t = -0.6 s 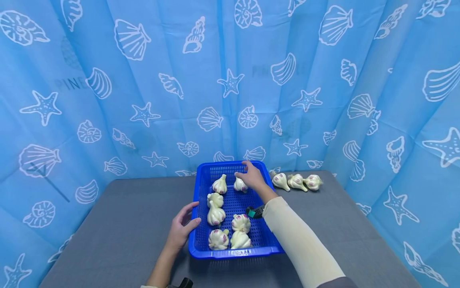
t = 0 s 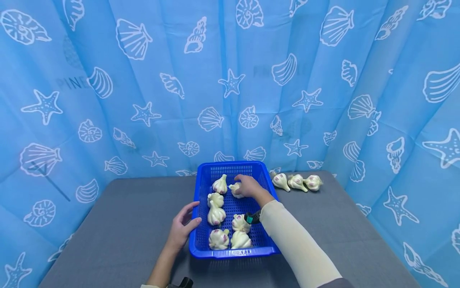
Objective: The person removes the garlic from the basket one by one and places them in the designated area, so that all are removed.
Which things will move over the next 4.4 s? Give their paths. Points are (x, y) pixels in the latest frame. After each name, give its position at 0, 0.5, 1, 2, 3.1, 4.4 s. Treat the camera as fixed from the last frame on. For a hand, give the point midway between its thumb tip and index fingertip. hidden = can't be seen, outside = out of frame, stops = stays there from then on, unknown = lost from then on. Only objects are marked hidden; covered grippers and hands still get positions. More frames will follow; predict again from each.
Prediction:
white garlic bulb: (236, 190) (235, 192) (237, 190) (256, 172) (288, 175) (289, 194)
right hand: (238, 186) (237, 192) (238, 190) (256, 172) (289, 173) (293, 192)

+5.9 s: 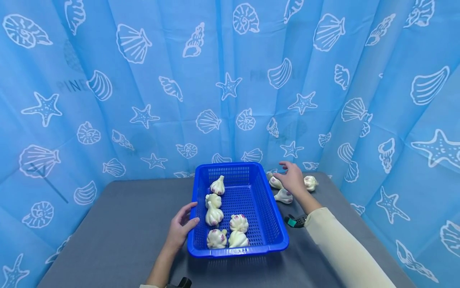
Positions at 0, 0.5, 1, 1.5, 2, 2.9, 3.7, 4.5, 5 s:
white garlic bulb: (214, 215) (214, 215) (214, 215) (214, 215) (214, 215) (213, 217) (215, 217) (222, 206) (230, 189)
right hand: (281, 168) (263, 164) (246, 170) (231, 177) (221, 188) (215, 211) (217, 216) (225, 203) (235, 186)

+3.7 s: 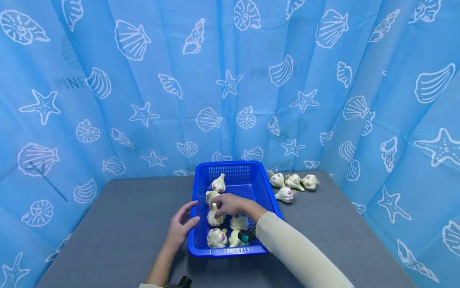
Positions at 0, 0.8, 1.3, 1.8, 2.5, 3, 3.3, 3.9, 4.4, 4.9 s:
white garlic bulb: (215, 216) (223, 205) (230, 188) (245, 175) (266, 170) (282, 174) (292, 177) (303, 187) (309, 191) (311, 189)
right hand: (217, 215) (225, 201) (235, 185) (251, 173) (272, 166) (286, 170) (297, 173) (309, 183) (315, 187) (318, 185)

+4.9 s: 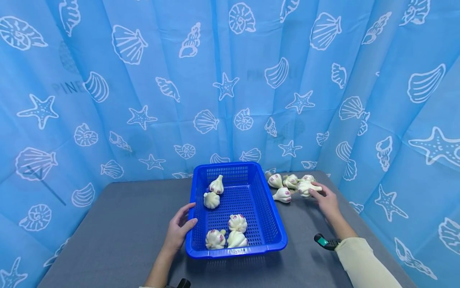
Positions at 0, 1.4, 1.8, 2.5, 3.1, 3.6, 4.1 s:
white garlic bulb: (307, 189) (304, 198) stops
right hand: (315, 186) (316, 199) (315, 199) (307, 177) (282, 166) (253, 173) (237, 194)

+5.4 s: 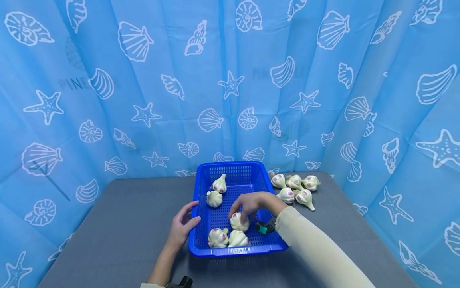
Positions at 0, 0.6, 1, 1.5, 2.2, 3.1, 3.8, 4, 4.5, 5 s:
purple-streaked garlic bulb: (239, 222) (241, 206) (246, 195) (259, 181) (289, 173) (316, 184) (322, 193) (321, 195) stops
right hand: (241, 221) (242, 204) (248, 192) (262, 176) (295, 167) (325, 180) (331, 191) (330, 194) (329, 195) (333, 194)

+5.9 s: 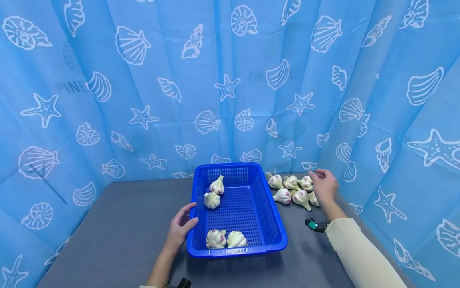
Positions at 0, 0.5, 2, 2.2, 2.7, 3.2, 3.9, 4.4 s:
right hand: (318, 171) (296, 161) (230, 175) (227, 180) (215, 191) (211, 198) (211, 206) (214, 204)

